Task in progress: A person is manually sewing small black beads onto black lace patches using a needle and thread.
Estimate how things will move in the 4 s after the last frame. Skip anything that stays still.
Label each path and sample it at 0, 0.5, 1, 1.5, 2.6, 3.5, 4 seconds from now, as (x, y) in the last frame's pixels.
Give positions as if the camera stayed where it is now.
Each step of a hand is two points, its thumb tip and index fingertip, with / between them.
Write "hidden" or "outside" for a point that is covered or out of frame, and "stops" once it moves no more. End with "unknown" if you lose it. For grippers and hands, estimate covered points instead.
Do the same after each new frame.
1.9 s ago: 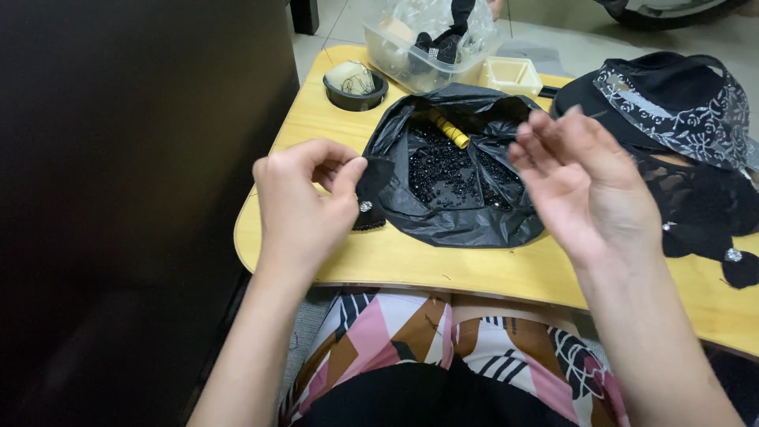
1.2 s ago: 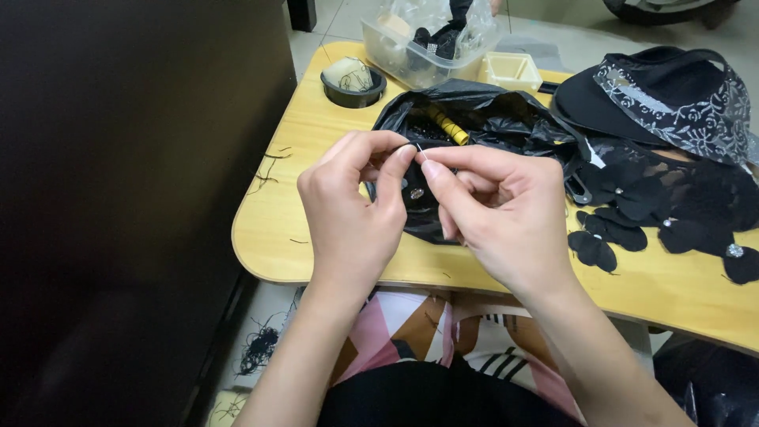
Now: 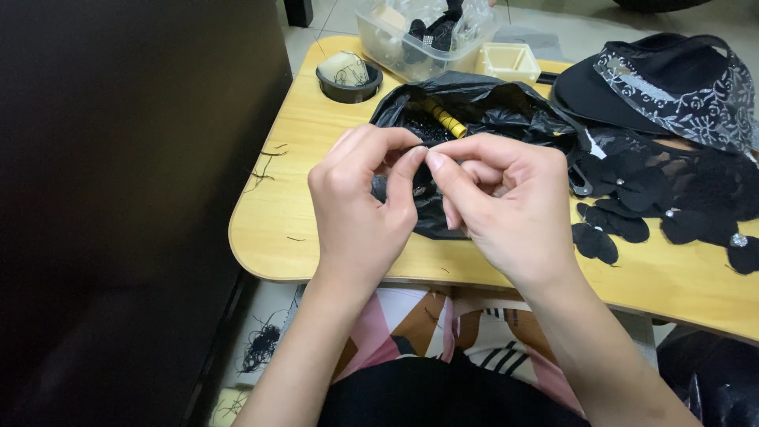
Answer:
black butterfly patch with rhinestone: (417, 185) (442, 193) (415, 200) (408, 219) (396, 220) (410, 228) (415, 234)
sewing needle with thread: (427, 148) (454, 178) (446, 184) (438, 190) hidden (442, 187) (441, 198)
left hand: (413, 148)/(417, 154) (443, 161)/(451, 162) (414, 174)/(419, 177) (420, 186)/(422, 186) (414, 190)/(420, 184) (429, 204)/(436, 196) (434, 212)/(440, 203)
right hand: (432, 155)/(421, 168) (452, 143)/(442, 151) (549, 98)/(539, 122) (438, 205)/(442, 203) (481, 169)/(480, 174) (454, 170)/(449, 178) (445, 187)/(446, 195)

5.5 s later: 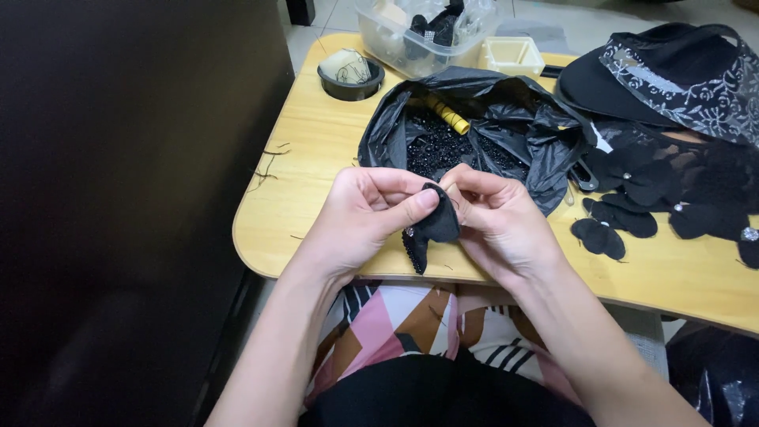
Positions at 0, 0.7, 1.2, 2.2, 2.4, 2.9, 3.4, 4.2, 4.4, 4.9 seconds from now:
black butterfly patch with rhinestone: (429, 227) (416, 222) (406, 241) (400, 238) (401, 239) (398, 240) (398, 236) (391, 188) (352, 173) (405, 188)
sewing needle with thread: (442, 187) (433, 183) (431, 189) (428, 201) (430, 203) (434, 209) (434, 200) (445, 155) (499, 156) (425, 140)
left hand: (441, 198)/(446, 190) (431, 195)/(434, 187) (429, 217)/(430, 221) (424, 215)/(431, 216) (427, 216)/(428, 220) (434, 217)/(438, 231) (432, 204)/(435, 227) (385, 149)/(383, 143) (341, 129)/(340, 126) (400, 149)/(403, 137)
right hand: (437, 191)/(434, 186) (438, 182)/(434, 168) (460, 158)/(453, 159) (438, 184)/(430, 192) (438, 188)/(431, 196) (441, 195)/(429, 193) (437, 198)/(431, 193) (471, 157)/(469, 161) (524, 157)/(523, 166) (433, 155)/(428, 133)

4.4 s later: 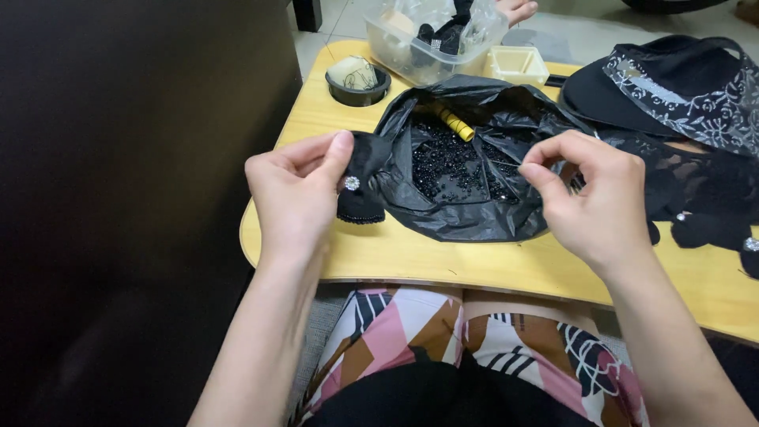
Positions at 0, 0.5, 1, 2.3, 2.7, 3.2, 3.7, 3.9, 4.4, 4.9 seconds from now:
black butterfly patch with rhinestone: (361, 178) (412, 193) (446, 206) (414, 192) (425, 195) (418, 197) (420, 205) (415, 206) stops
sewing needle with thread: (505, 164) (433, 147) (460, 167) hidden hidden hidden (445, 173) (441, 175) (435, 177) (440, 172)
left hand: (351, 135)/(349, 132) (409, 155)/(411, 144) (452, 156)/(450, 156) (416, 151)/(416, 154) (422, 154)/(427, 169) (431, 155)/(428, 158) (443, 170)/(433, 165) (432, 169)/(430, 165) stops
right hand: (529, 165)/(528, 174) (441, 162)/(436, 140) (465, 167)/(466, 174) (511, 117)/(494, 143) (512, 125)/(499, 146) (468, 155)/(480, 151) (456, 173)/(456, 183) (452, 171)/(453, 184) (441, 171)/(448, 186) (450, 166)/(456, 182)

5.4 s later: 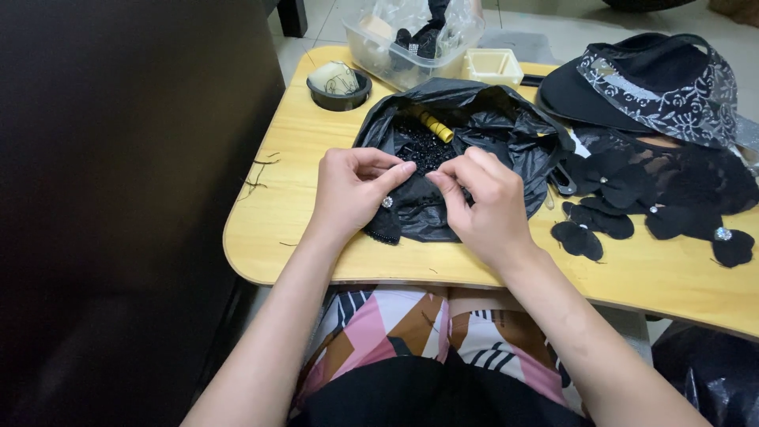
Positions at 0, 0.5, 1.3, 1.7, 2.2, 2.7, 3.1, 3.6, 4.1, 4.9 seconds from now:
black butterfly patch with rhinestone: (393, 204) (392, 204) (392, 204) (393, 204) (398, 203) (400, 207) (397, 212) (390, 194) (382, 186) hidden
sewing needle with thread: (422, 174) (422, 173) (421, 174) (426, 170) (431, 167) (428, 168) (429, 169) hidden hidden (452, 153)
left hand: (413, 166)/(409, 161) (412, 165)/(407, 160) (409, 164)/(406, 160) (411, 166)/(409, 162) (406, 166)/(406, 161) (416, 164)/(411, 162) (416, 175)/(413, 169) (394, 154)/(388, 153) (376, 148)/(371, 145) (418, 188)/(414, 185)
right hand: (433, 168)/(439, 184) (432, 167)/(437, 184) (430, 168)/(437, 183) (438, 164)/(443, 181) (443, 161)/(445, 178) (440, 162)/(441, 180) (440, 163)/(443, 182) (438, 163)/(446, 155) (492, 131)/(484, 132) (461, 152)/(455, 151)

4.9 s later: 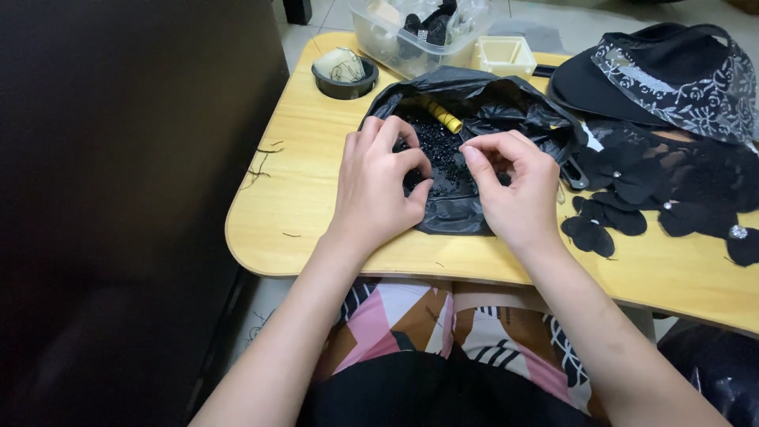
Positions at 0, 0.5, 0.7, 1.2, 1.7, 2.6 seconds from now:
sewing needle with thread: (460, 146) (464, 143) (471, 137) (488, 151) stops
left hand: (424, 182)/(420, 178) (421, 177)/(422, 180) (413, 147)/(417, 149) (455, 180)/(450, 173) (458, 158)/(447, 162) (451, 169)/(445, 170)
right hand: (469, 145)/(463, 144) (475, 146)/(466, 144) (483, 141)/(474, 139) (502, 157)/(491, 157) stops

